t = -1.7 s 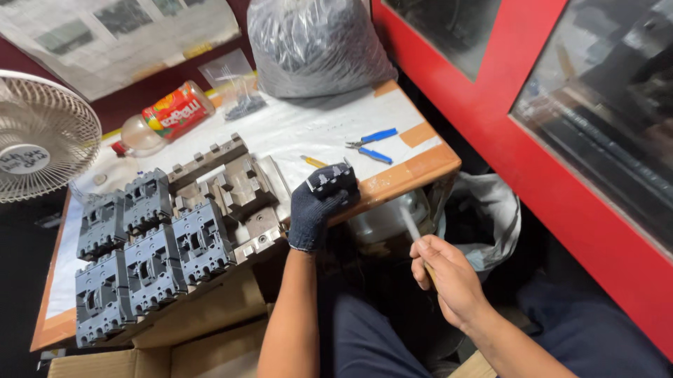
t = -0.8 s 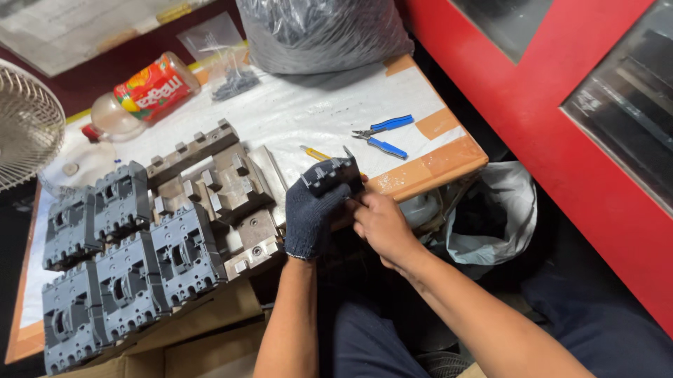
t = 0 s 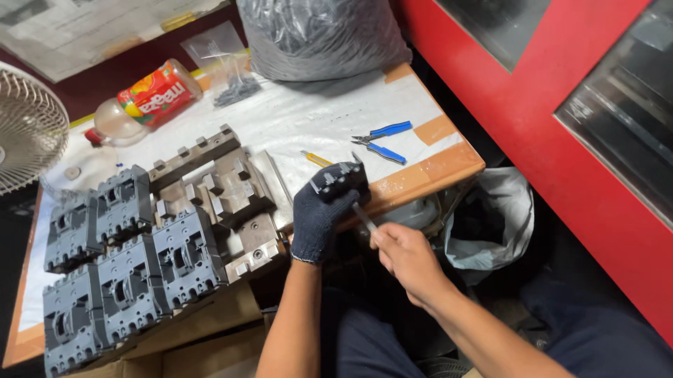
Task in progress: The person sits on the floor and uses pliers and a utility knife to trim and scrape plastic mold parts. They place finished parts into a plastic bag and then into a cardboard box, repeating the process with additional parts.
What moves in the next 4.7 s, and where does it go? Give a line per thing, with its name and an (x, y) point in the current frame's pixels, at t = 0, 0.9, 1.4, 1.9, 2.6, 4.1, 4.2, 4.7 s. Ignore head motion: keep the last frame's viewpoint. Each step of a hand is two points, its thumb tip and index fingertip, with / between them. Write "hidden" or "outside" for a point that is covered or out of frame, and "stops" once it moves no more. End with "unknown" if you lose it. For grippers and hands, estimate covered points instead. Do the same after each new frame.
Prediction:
gray plastic breaker housing: (341, 184) (350, 210) (452, 328) (335, 189) (327, 181) (326, 174) (328, 174) (325, 188)
flat metal file: (368, 223) (439, 237) (421, 239) (402, 241) (357, 195) (354, 213) (354, 191) (432, 231)
left hand: (354, 192)/(348, 167) (353, 221)/(350, 186) (458, 356)/(437, 278) (346, 197)/(340, 170) (339, 192)/(331, 164) (341, 187)/(337, 167) (341, 188)/(329, 160) (341, 197)/(328, 169)
right hand: (365, 218)/(365, 236) (440, 244)/(433, 256) (455, 273)/(447, 280) (414, 256)/(406, 271) (350, 217)/(351, 229) (358, 220)/(355, 232) (351, 212)/(348, 220) (438, 248)/(428, 252)

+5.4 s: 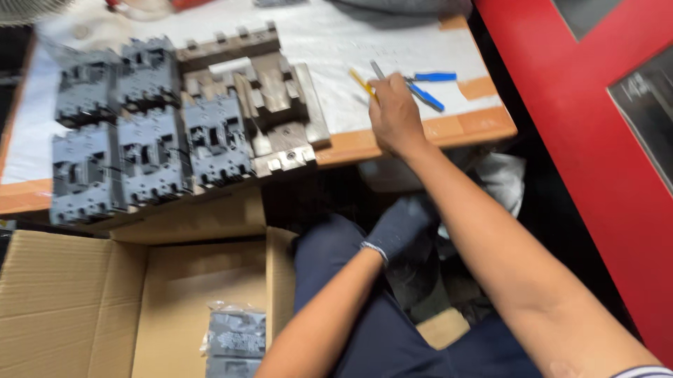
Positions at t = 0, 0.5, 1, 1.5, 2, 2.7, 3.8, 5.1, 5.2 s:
gray plastic breaker housing: (414, 203) (444, 265) (455, 273) (423, 268) (428, 266) (450, 278) (440, 317) (449, 304) (458, 283)
flat metal file: (381, 76) (392, 98) stops
yellow utility knife: (363, 83) (504, 236) (508, 290) (503, 318) (469, 320) (449, 297) (509, 301) (512, 291) (523, 298)
left hand: (433, 225)/(437, 214) (425, 217)/(461, 227) (418, 227)/(451, 234) (399, 235)/(437, 228) (408, 245)/(428, 213) (434, 273)/(439, 225) (421, 244)/(468, 278) (443, 273)/(453, 261) (457, 297)/(450, 246)
right hand: (373, 103)/(372, 87) (487, 244)/(478, 232) (479, 305)/(488, 285) (494, 333)/(490, 304) (475, 340)/(469, 320) (451, 322)/(460, 324) (480, 326)/(477, 292) (487, 302)/(477, 279) (502, 295)/(492, 275)

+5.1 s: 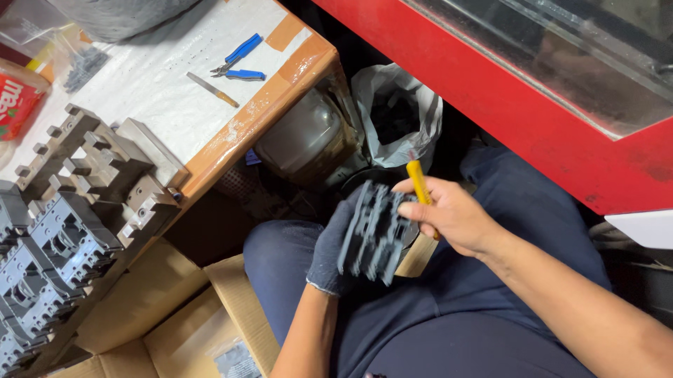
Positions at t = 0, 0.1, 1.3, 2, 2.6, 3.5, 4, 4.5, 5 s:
gray plastic breaker housing: (376, 231) (371, 209) (315, 218) (316, 216) (328, 218) (304, 215) (301, 219) (296, 219) (329, 242)
yellow utility knife: (420, 186) (430, 187) (364, 224) (365, 238) (350, 248) (350, 261) (338, 262) (343, 247) (389, 209)
left hand: (349, 210)/(368, 190) (369, 224)/(353, 180) (283, 210)/(302, 190) (279, 209)/(304, 190) (295, 207)/(319, 189) (281, 218)/(297, 183) (280, 221)/(298, 184) (274, 221)/(284, 187) (262, 220)/(327, 189)
right hand: (402, 209)/(394, 192) (409, 196)/(402, 181) (374, 233)/(367, 214) (372, 245)/(369, 239) (358, 257)/(355, 249) (352, 271)/(352, 260) (347, 278)/(345, 262) (353, 255)/(350, 241) (365, 239)/(361, 209)

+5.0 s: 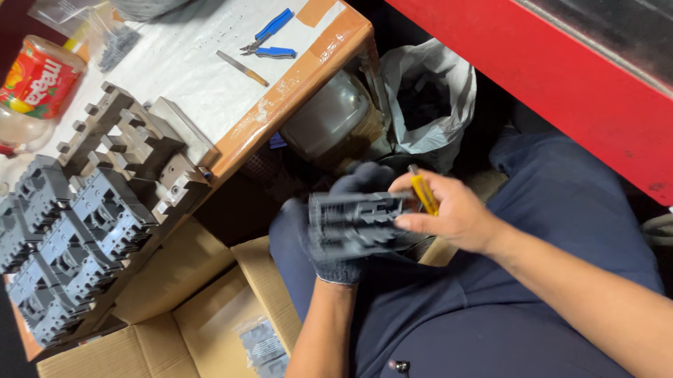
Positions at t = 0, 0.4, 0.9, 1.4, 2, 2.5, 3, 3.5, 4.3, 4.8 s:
gray plastic breaker housing: (360, 225) (376, 214) (359, 203) (351, 201) (353, 203) (348, 205) (336, 201) (333, 197) (339, 202) (331, 202)
yellow utility knife: (424, 193) (418, 173) (390, 239) (384, 255) (383, 248) (380, 250) (378, 247) (378, 243) (417, 206) (432, 199)
left hand: (293, 200)/(359, 170) (351, 197)/(381, 174) (327, 189)/(359, 169) (323, 188)/(340, 160) (328, 200)/(341, 159) (328, 200)/(346, 166) (324, 198)/(311, 164) (324, 193)/(307, 163) (302, 203)/(318, 154) (297, 201)/(299, 148)
right hand: (398, 223)/(393, 192) (421, 183)/(417, 179) (397, 246)/(403, 243) (391, 258)/(389, 257) (391, 252)/(387, 244) (388, 254)/(389, 251) (385, 252)/(392, 258) (382, 251)/(388, 255) (410, 214)/(407, 213) (418, 213)/(414, 199)

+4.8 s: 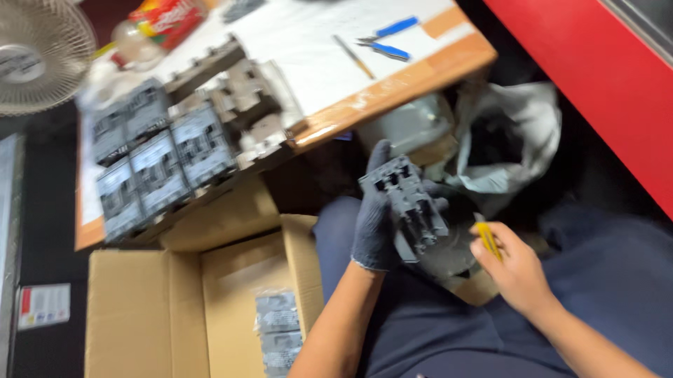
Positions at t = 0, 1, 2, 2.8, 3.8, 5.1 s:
gray plastic breaker housing: (405, 206) (497, 241) (257, 78) hidden (263, 129) (263, 129)
yellow utility knife: (488, 238) (538, 228) (499, 227) (478, 223) (435, 169) (339, 64)
left hand: (377, 194)/(385, 146) (528, 265)/(501, 199) (266, 74)/(245, 79) (292, 82)/(255, 74) (260, 143)/(264, 116) (483, 235)/(486, 234)
right hand: (470, 246)/(469, 232) (498, 227)/(495, 218) (474, 230)/(471, 226) (478, 232)/(471, 215) (447, 177)/(441, 170) (426, 105)/(426, 94)

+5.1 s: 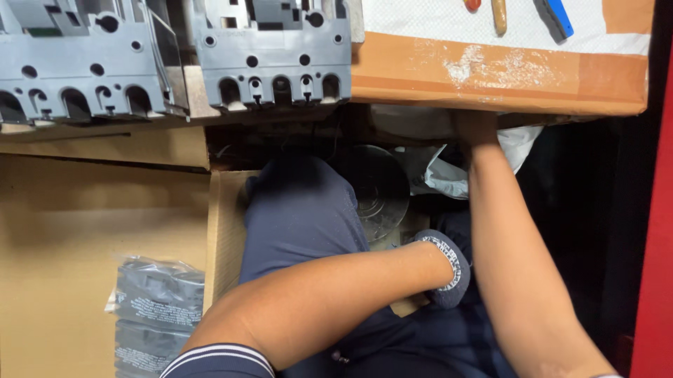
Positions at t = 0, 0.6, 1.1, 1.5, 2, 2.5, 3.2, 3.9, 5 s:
gray plastic breaker housing: hidden hidden hidden hidden (502, 285) (470, 296) (445, 318) (449, 305) (463, 310)
small clear plastic bag: hidden (447, 118) (462, 114) (440, 116) (468, 184) (469, 267) (456, 282) (436, 281) (437, 262)
left hand: (459, 302)/(453, 290) (460, 300)/(455, 286) (458, 307)/(452, 288) (442, 295)/(437, 276) (501, 295)/(509, 277) (447, 267)/(471, 240) (426, 287)/(442, 279) (430, 291)/(452, 265) (441, 300)/(449, 279)
right hand: (445, 82)/(453, 67) (490, 81)/(494, 71) (513, 81)/(506, 77) (487, 116)/(484, 113) (501, 215)/(504, 211) (520, 280)/(518, 274) (503, 275)/(488, 282) (462, 300)/(453, 273) (468, 257)/(446, 250)

